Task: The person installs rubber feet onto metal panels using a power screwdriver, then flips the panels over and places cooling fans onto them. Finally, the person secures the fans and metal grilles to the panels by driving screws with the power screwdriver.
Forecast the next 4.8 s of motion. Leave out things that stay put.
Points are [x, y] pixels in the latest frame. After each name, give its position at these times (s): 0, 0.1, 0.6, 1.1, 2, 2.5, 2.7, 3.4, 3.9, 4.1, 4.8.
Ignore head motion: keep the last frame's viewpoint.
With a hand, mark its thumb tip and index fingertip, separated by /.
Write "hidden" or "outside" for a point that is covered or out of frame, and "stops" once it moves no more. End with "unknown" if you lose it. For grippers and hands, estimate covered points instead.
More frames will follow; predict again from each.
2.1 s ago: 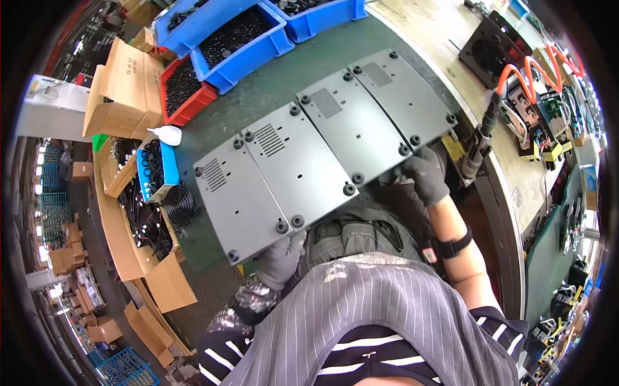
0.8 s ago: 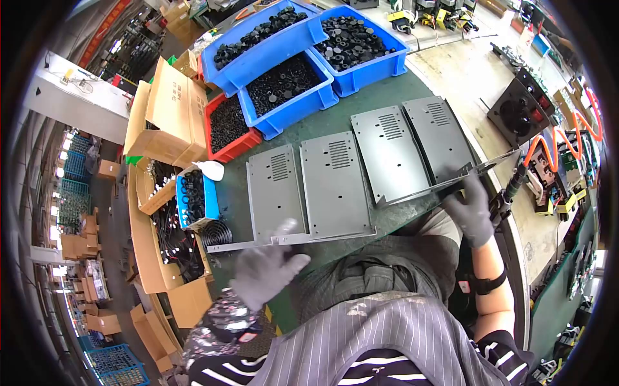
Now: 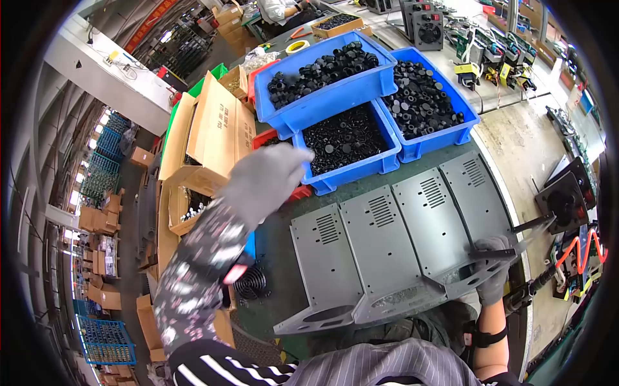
black rubber feet: [337, 149] [337, 149] [337, 149] [337, 149] [352, 137] [350, 140] [347, 125] hidden hidden hidden hidden
left hand: [302, 169]/[308, 158] [319, 145]/[321, 139] [338, 131]/[342, 119] [349, 133]/[348, 124] [365, 150]/[356, 129] [359, 147]/[356, 132] [363, 132]/[359, 122] [373, 155]/[370, 146] [394, 97]/[392, 91] [375, 142]/[374, 134] [342, 165]/[341, 154]

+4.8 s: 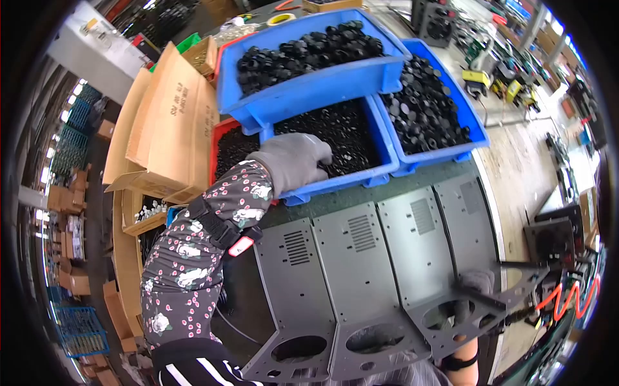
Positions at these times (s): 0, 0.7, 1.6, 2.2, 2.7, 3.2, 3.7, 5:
grey L-shaped metal panel: [296, 278] [296, 278] [299, 264] [298, 274] stops
left hand: [323, 176]/[323, 160] outside/[317, 341] [342, 363]/[335, 353] [140, 339]/[116, 316] [158, 308]/[154, 303] [186, 291]/[169, 280] [142, 270]/[140, 271] [162, 247]/[155, 254]
right hand: [459, 284]/[464, 283] [467, 299]/[460, 292] [466, 281]/[463, 279] [469, 268]/[474, 250] [480, 279]/[493, 259] [485, 272]/[493, 255] [480, 273]/[491, 257] [479, 272]/[486, 262]

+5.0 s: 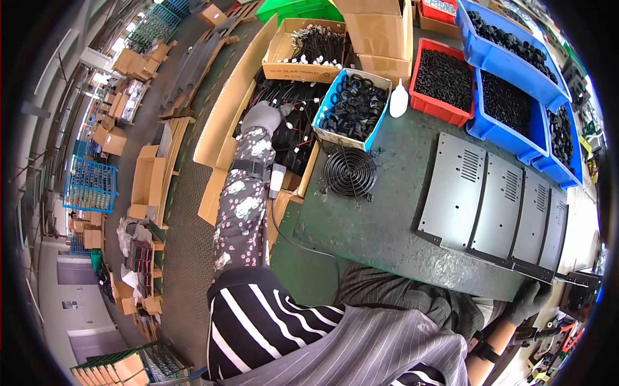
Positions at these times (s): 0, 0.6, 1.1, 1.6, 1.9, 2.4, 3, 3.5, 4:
black cooling fan: hidden [241, 131] [230, 145] [202, 122] [184, 121] [543, 204] [526, 189] [482, 156] [481, 142]
black cooling fan: hidden [262, 156] [264, 139] [242, 118] [227, 120] [514, 220] [506, 233] stops
black cooling fan: hidden hidden hidden hidden hidden [548, 150] [544, 206] stops
black cooling fan: hidden [287, 105] [279, 106] [268, 95] [269, 97] [526, 198] [544, 239] stops
left hand: [287, 106]/[267, 112] [204, 93]/[206, 99] [211, 77]/[203, 82] [179, 49]/[164, 52] [157, 8]/[147, 13] unknown

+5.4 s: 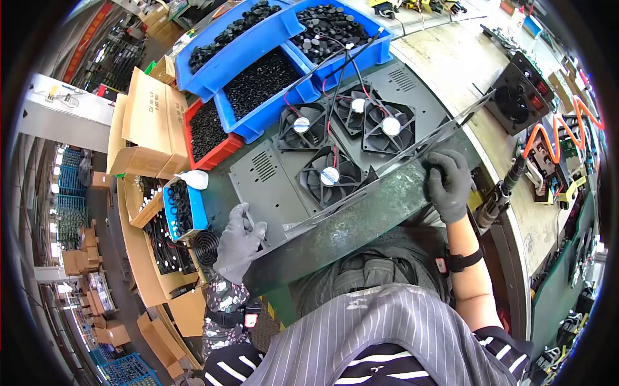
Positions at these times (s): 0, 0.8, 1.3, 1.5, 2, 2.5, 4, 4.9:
grey L-shaped metal panel: [414, 101] [414, 101] [414, 101] [414, 101] [414, 101] [414, 101] [414, 101] [437, 112]
black cooling fan: [302, 126] [302, 126] [302, 126] [302, 126] [302, 126] [294, 122] [337, 172] [324, 182]
black cooling fan: [330, 178] [332, 178] [270, 195] [261, 198] [273, 210] stops
black cooling fan: [390, 126] [391, 127] [423, 113] [427, 117] stops
left hand: [264, 223]/[248, 206] [314, 174]/[303, 169] [249, 189]/[239, 187] [240, 200]/[232, 203] [248, 186]/[247, 174] [273, 146]/[279, 141] [358, 146]/[354, 132] [370, 119]/[360, 116]
right hand: [438, 169]/[437, 159] [411, 113]/[408, 95] [444, 109]/[449, 103] [449, 116]/[452, 108] [455, 154]/[453, 148] [439, 164]/[444, 155] [438, 166]/[444, 156] [438, 169]/[445, 155]

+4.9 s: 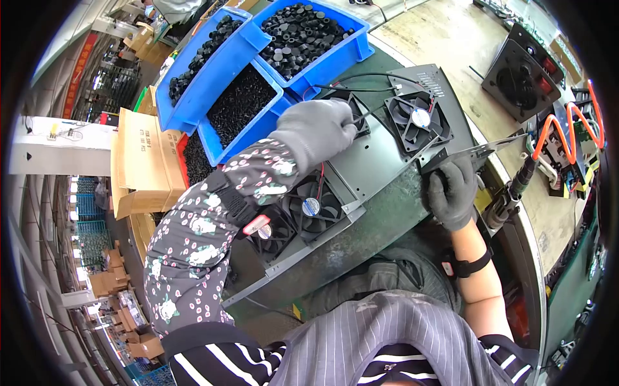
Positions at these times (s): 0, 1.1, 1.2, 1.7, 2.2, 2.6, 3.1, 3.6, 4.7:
grey L-shaped metal panel: [322, 193] [322, 193] [322, 193] [322, 193] [322, 193] [322, 193] [322, 193] [322, 193] [290, 180]
grey L-shaped metal panel: [269, 236] [269, 236] [269, 236] [269, 236] [269, 236] [269, 236] [269, 236] [269, 236] [244, 224]
grey L-shaped metal panel: [430, 108] [435, 112] [435, 111] [435, 110] [410, 103] [406, 104] [406, 105] [392, 110] [389, 95]
grey L-shaped metal panel: [363, 154] [363, 154] [363, 154] [363, 154] [363, 154] [363, 154] [363, 154] [363, 154] [347, 136]
black cooling fan: [346, 114] [370, 149] [372, 154] [370, 155] [364, 159] stops
left hand: [352, 133]/[342, 129] [349, 167]/[350, 165] [350, 180]/[355, 180] [358, 169]/[359, 136] [353, 173]/[349, 139] [310, 171]/[321, 129] [253, 294]/[241, 278] [315, 271]/[297, 246] [305, 243]/[299, 249]
right hand: [435, 178]/[441, 163] [438, 179]/[442, 163] [443, 175]/[445, 161] [481, 163]/[499, 142] [460, 119]/[452, 98] [461, 112]/[461, 93] [458, 110]/[456, 93] [434, 154]/[428, 143] [417, 156]/[404, 142]

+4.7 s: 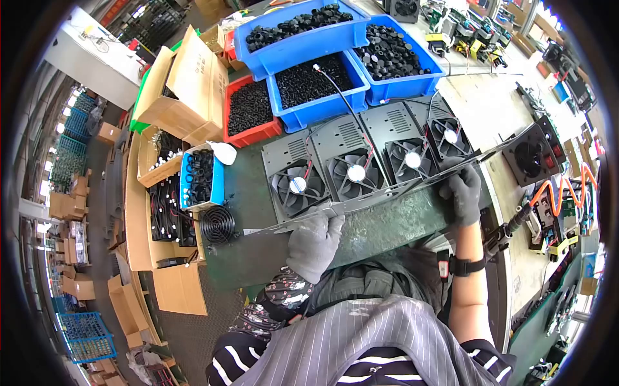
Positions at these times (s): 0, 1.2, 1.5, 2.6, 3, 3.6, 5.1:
handful of black screws: hidden hidden hidden [305, 90] [284, 63] hidden [383, 218]
power screwdriver with orange coiled hose: [505, 232] [505, 232] [505, 232] [505, 232] [505, 232] [505, 232] [486, 272]
left hand: [339, 217]/[330, 222] [333, 109]/[321, 98] [324, 102]/[327, 104] [315, 84]/[319, 82] [296, 48]/[309, 45] [408, 255]/[407, 254] [363, 239]/[358, 228]
right hand: [451, 177]/[445, 164] [466, 192]/[466, 185] [465, 191]/[466, 186] [466, 191]/[464, 184] [466, 191]/[465, 183] [464, 193]/[464, 184] [481, 285]/[489, 256]

